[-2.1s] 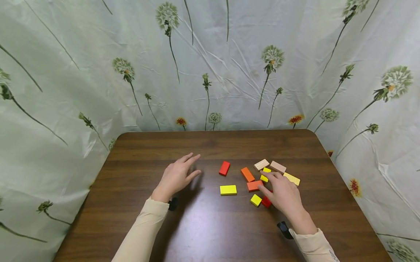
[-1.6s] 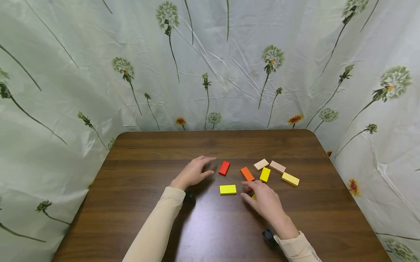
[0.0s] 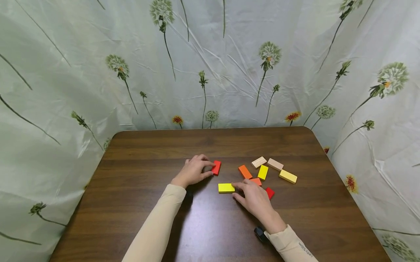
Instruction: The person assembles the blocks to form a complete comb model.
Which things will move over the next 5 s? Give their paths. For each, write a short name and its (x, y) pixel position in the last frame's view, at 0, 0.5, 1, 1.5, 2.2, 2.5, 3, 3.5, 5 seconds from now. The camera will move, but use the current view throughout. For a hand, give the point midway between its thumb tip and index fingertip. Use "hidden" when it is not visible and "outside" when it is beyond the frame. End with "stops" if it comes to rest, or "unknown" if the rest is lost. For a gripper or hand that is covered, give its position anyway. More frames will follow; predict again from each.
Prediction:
red rectangular block: (217, 167) (216, 167) (216, 167) (216, 167) (207, 160) (205, 157) stops
left hand: (213, 171) (212, 167) (212, 166) (215, 168) (205, 160) (203, 158) stops

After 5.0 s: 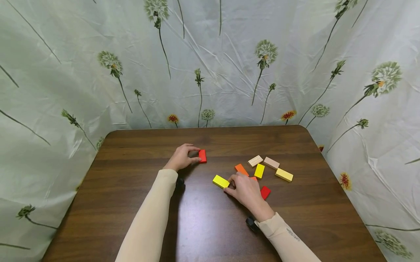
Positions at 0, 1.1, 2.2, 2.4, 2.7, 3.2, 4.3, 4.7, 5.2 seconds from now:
yellow rectangular block: (221, 182) (214, 173) (205, 171) (204, 170) stops
right hand: (225, 189) (216, 182) (205, 181) (203, 180) (203, 178) stops

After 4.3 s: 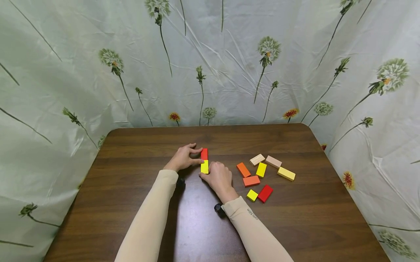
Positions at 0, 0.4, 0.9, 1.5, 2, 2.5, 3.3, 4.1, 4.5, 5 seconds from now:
orange rectangular block: (243, 170) (243, 170) (243, 170) (243, 170) (243, 170) (243, 170) (243, 169) (241, 168) (231, 169) (214, 174)
right hand: (203, 176) (202, 176) (202, 175) (208, 171) (222, 169) (239, 167) (244, 174) (243, 173) (231, 174) (214, 179)

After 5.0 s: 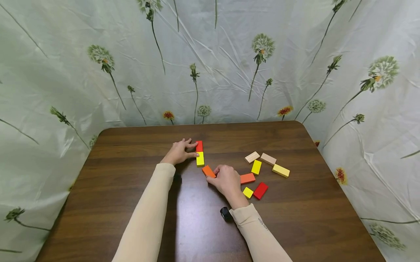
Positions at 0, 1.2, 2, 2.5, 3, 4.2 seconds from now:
right hand: (209, 178) (201, 181) (200, 181) (200, 180) (200, 180) (223, 178)

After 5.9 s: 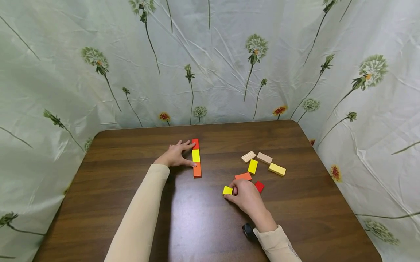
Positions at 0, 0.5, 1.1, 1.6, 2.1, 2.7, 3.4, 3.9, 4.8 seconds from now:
small yellow square block: (228, 191) (209, 187) (200, 182) stops
right hand: (226, 197) (206, 190) (197, 186) (199, 184) stops

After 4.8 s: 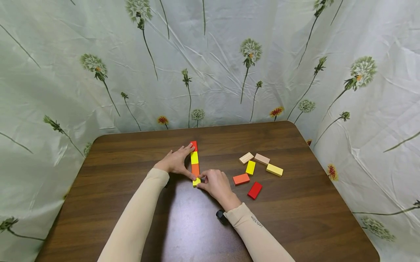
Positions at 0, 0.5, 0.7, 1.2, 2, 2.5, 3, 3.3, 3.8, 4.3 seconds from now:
right hand: (196, 183) (196, 182) (196, 182) (206, 179) (237, 177) (244, 181) (242, 183) (242, 183) (242, 184) (239, 182)

